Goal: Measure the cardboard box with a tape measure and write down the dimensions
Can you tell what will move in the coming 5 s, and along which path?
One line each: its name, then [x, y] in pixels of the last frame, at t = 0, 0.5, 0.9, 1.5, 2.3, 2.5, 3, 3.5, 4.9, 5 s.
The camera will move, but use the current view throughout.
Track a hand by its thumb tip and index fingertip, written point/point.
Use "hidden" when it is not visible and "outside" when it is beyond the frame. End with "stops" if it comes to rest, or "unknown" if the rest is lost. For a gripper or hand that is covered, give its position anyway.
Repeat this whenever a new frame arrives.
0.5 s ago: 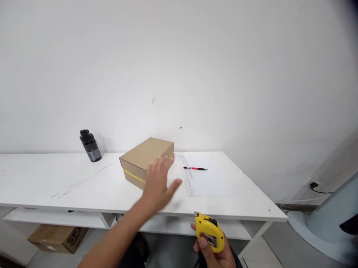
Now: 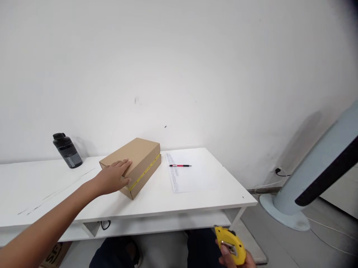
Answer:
brown cardboard box with yellow tape: [133, 164] [138, 180] [136, 182] [136, 182] [136, 182] [136, 182] [136, 182] [136, 182] [131, 180] [127, 180]
yellow tape measure: [193, 233] [193, 237] [193, 240] [169, 222] [185, 167] [181, 168] [181, 168] [180, 167] [198, 194] [204, 195]
left hand: [130, 179]/[131, 162] [102, 196]/[117, 179] [142, 256]/[151, 226] [127, 231]/[137, 225] [86, 193]/[93, 187] [89, 195]/[99, 186] [96, 198]/[102, 185] [96, 195]/[100, 189] [172, 175]/[167, 171] [165, 177]/[161, 172]

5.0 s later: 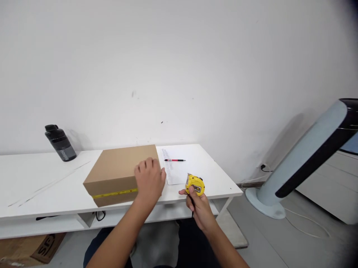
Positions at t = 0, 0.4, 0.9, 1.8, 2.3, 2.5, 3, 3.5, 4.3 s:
brown cardboard box with yellow tape: [122, 173] [132, 171] [139, 177] [141, 174] stops
yellow tape measure: [195, 185] [202, 181] [170, 178] [180, 177] [181, 177] [181, 177] [181, 177] [178, 175] [177, 222]
left hand: [159, 169]/[156, 164] [138, 189]/[144, 175] [117, 201]/[128, 185] [90, 189]/[98, 179] [102, 193]/[110, 183] [111, 193]/[115, 182] [111, 194]/[116, 182] [111, 188]/[113, 186] [162, 230]/[162, 228]
right hand: [188, 186]/[187, 190] [194, 183]/[195, 187] [169, 185]/[170, 181] [182, 184]/[179, 177] [184, 181]/[180, 175] [184, 181]/[180, 175] [184, 180]/[180, 176] [181, 177]/[178, 174] [184, 226]/[175, 217]

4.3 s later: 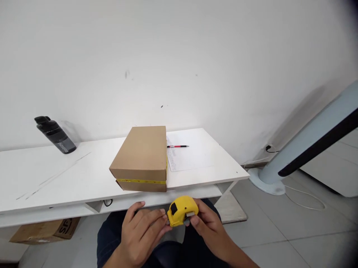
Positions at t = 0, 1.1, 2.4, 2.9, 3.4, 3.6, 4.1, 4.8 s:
brown cardboard box with yellow tape: [142, 158] [144, 158] [144, 166] stops
yellow tape measure: [182, 211] [182, 177] [206, 201] [171, 235] [177, 187] [191, 154] [186, 158] [186, 158]
left hand: [166, 221]/[167, 219] [131, 188]/[125, 183] unknown
right hand: [190, 215]/[179, 205] [180, 182]/[176, 172] [199, 213]/[191, 188] [179, 262]/[159, 230] [173, 197]/[174, 174] [190, 158]/[194, 148] [183, 165]/[185, 150] [183, 167]/[186, 150]

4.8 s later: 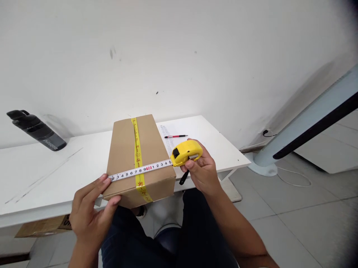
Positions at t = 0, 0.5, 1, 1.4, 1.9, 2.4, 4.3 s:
yellow tape measure: [187, 153] [188, 154] [188, 154] [188, 154] [189, 155] [187, 153] [185, 222]
left hand: [117, 190]/[106, 179] [117, 191]/[106, 181] [118, 191]/[106, 181] [119, 192]/[107, 181] [118, 193]/[106, 183] [117, 186]/[108, 176] [185, 236]/[178, 201]
right hand: [183, 163]/[186, 142] [184, 164]/[186, 143] [184, 163]/[185, 144] [185, 163]/[185, 144] [185, 165]/[186, 145] [183, 162]/[185, 144] [197, 213]/[179, 209]

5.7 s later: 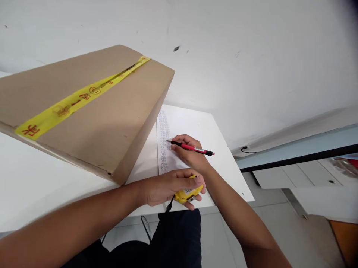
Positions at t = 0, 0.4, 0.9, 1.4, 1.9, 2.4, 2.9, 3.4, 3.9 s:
yellow tape measure: [189, 193] [186, 197] [185, 200] [185, 203] [184, 203] [184, 204] [184, 205] [185, 205] [182, 209]
left hand: [209, 183]/[202, 189] [208, 183]/[202, 195] [210, 186]/[204, 201] [212, 193]/[202, 206] [213, 194]/[202, 206] [212, 195]/[203, 209] [213, 197]/[204, 209] [213, 200]/[204, 210] [208, 199]/[200, 209]
right hand: [171, 146]/[172, 143] [174, 147]/[174, 151] [172, 148]/[173, 152] [173, 148]/[174, 152] [174, 147]/[174, 151] [175, 147]/[175, 152] [175, 148]/[176, 152] [175, 147]/[176, 152] [179, 141]/[180, 136]

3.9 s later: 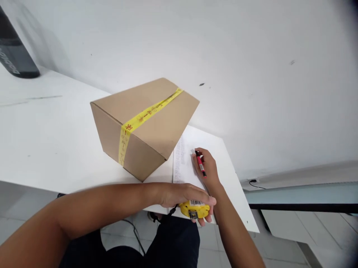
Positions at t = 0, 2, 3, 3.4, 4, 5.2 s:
yellow tape measure: [195, 210] outside [213, 176] [206, 152] [208, 154] [209, 156]
red and black pen: [200, 163] [259, 204] stops
left hand: [220, 204]/[211, 214] outside [105, 88]/[105, 82] [104, 93]/[105, 84] [105, 98]/[105, 86] [105, 89]/[96, 105]
right hand: [194, 154]/[195, 150] outside/[182, 242] [204, 189]/[222, 148] [196, 165]/[211, 129] [197, 166]/[215, 133] [195, 166]/[218, 132]

